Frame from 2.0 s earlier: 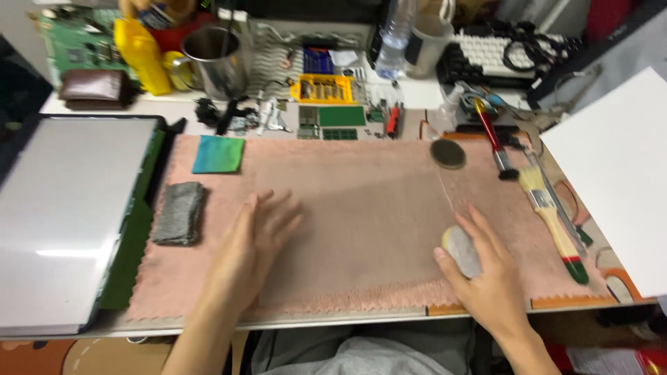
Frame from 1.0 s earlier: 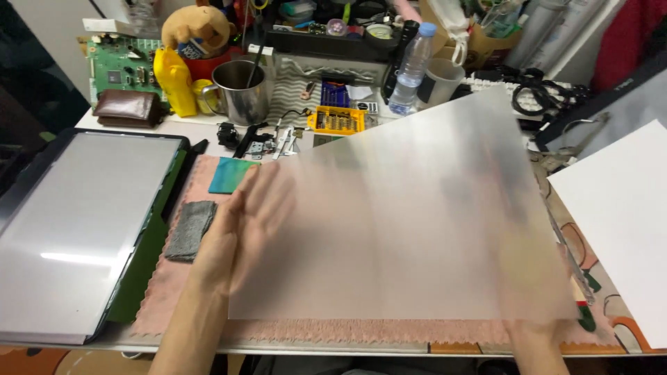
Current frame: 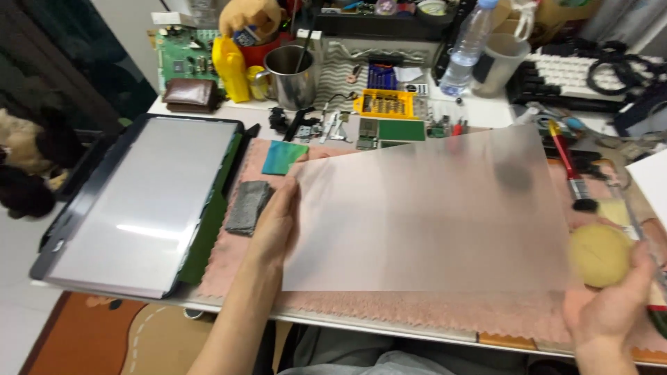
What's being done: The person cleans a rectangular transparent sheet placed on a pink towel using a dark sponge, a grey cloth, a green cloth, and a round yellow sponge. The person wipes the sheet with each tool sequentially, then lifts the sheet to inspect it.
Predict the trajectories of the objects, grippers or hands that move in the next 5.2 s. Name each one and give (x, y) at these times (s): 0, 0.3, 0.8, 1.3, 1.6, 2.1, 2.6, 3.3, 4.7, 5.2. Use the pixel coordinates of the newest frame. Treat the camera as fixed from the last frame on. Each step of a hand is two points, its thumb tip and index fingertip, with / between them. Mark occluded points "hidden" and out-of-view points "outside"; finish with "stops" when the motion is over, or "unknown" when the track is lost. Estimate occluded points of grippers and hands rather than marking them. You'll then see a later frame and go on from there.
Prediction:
translucent rectangular plastic sheet: (422, 217) (411, 214) (388, 202) (386, 233) (382, 232) (376, 249) (376, 221) (379, 224) (395, 245) (378, 241)
round yellow sponge with white back: (600, 255) (517, 255) (418, 305) (625, 253) (557, 214) (447, 259) (590, 250) (584, 246) (412, 208) (432, 186)
left hand: (293, 176)/(306, 156) (287, 175)/(304, 154) (265, 174)/(279, 153) (280, 176)/(290, 157) (281, 179)/(292, 163) (284, 184)/(301, 165) (267, 177)/(278, 162) (269, 180)/(281, 164) (293, 199)/(310, 185) (285, 198)/(311, 185)
right hand: (645, 245)/(626, 220) (503, 263)/(521, 236) (404, 317)/(406, 293) (666, 256)/(642, 223) (531, 215)/(540, 192) (433, 269)/(432, 260) (633, 236)/(604, 224) (579, 239)/(584, 216) (426, 220)/(410, 202) (414, 200)/(429, 172)

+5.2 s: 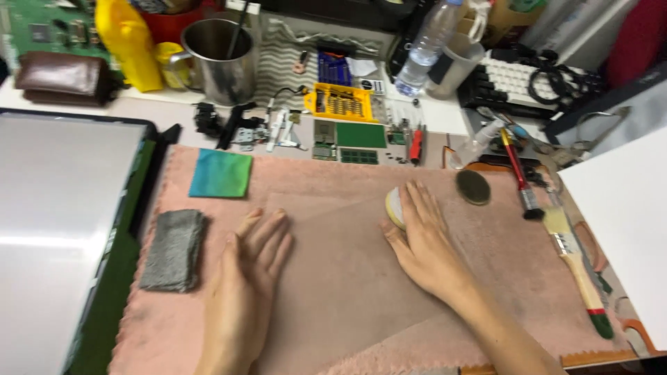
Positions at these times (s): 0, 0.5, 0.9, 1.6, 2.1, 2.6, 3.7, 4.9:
translucent rectangular plastic sheet: (349, 279) (361, 266) (360, 281) (365, 274) (363, 274) (369, 280) (448, 250) (383, 282)
round yellow sponge with white back: (401, 206) (273, 236) (405, 214) (340, 261) (414, 260) (494, 271) (646, 242) (322, 233)
left hand: (229, 236)/(262, 212) (208, 238)/(261, 214) (235, 234)/(265, 207) (230, 234)/(263, 205) (245, 237)/(258, 206) (235, 234)/(255, 201) (223, 239)/(210, 164) (234, 216)/(290, 193)
right hand: (384, 224)/(395, 189) (264, 267)/(253, 224) (388, 227)/(393, 200) (333, 275)/(331, 246) (397, 282)/(388, 258) (481, 283)/(487, 248) outside/(649, 202) (326, 263)/(313, 220)

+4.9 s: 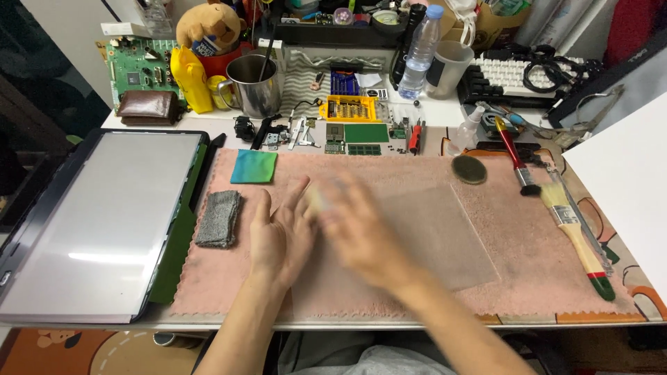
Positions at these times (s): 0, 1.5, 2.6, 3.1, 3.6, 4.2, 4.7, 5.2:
translucent rectangular plastic sheet: (386, 248) (374, 248) (388, 246) (378, 245) (370, 204) (379, 200) (371, 222) (369, 224)
round yellow sponge with white back: (327, 200) (453, 217) (327, 276) (523, 261) (451, 214) stops
left hand: (262, 193)/(306, 178) (284, 201)/(306, 187) (286, 197)/(309, 184) (278, 196)/(302, 180) (242, 183)/(260, 166) (239, 184)/(253, 164) (234, 181)/(250, 164) (239, 182)/(256, 166)
right hand: (330, 221)/(317, 186) (438, 221)/(443, 199) (327, 290)/(320, 269) (503, 270)/(506, 239) (470, 217)/(482, 183) (435, 274)/(427, 255) (524, 207)/(565, 239) (465, 220)/(509, 150)

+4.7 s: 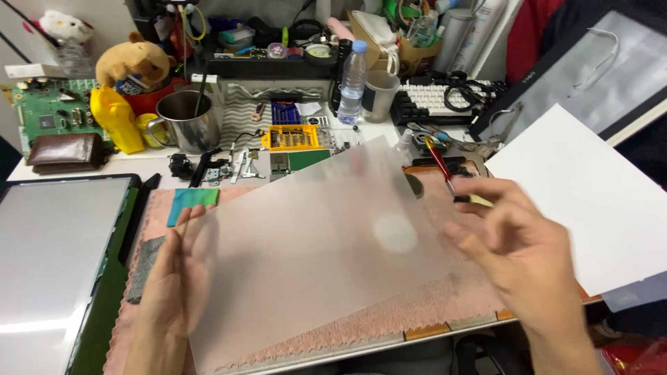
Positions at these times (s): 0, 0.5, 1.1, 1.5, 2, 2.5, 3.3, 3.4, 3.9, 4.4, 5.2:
translucent rectangular plastic sheet: (323, 253) (321, 256) (316, 266) (316, 250) (333, 256) (333, 235) (332, 256) (329, 237) (335, 293) (323, 254) (326, 227)
left hand: (170, 231)/(189, 209) (175, 231)/(196, 209) (179, 227)/(206, 209) (153, 217)/(197, 186) (149, 274)/(211, 209) (161, 255)/(209, 206) (155, 270)/(201, 205) (143, 275)/(202, 202) (124, 275)/(201, 192) (125, 259)/(191, 188) (215, 262)/(200, 197)
right hand: (449, 230)/(486, 256) (403, 247)/(432, 177) (394, 210)/(437, 138) (439, 197)/(414, 186) (468, 224)/(430, 206) (464, 222)/(433, 207) (486, 221)/(436, 181) (497, 224)/(427, 177) (502, 228)/(424, 177) (503, 220)/(430, 171) (482, 219)/(413, 179)

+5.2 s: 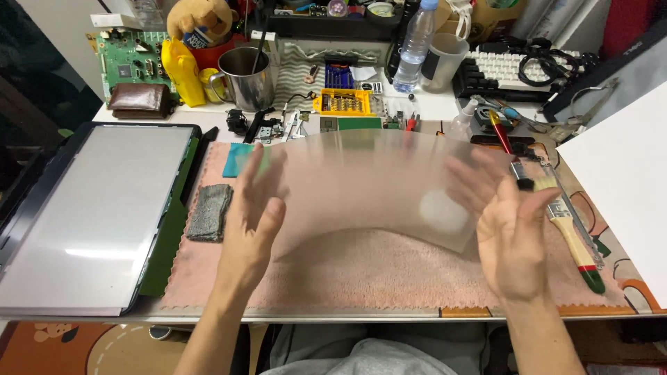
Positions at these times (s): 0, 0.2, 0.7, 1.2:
translucent rectangular plastic sheet: (375, 182) (375, 196) (380, 212) (377, 201)
left hand: (268, 200)/(256, 143) (218, 189)/(243, 134) (183, 184)/(262, 130) (197, 168)/(251, 123)
right hand: (557, 189)/(475, 146) (579, 189)/(486, 145) (595, 189)/(494, 137) (614, 185)/(506, 122)

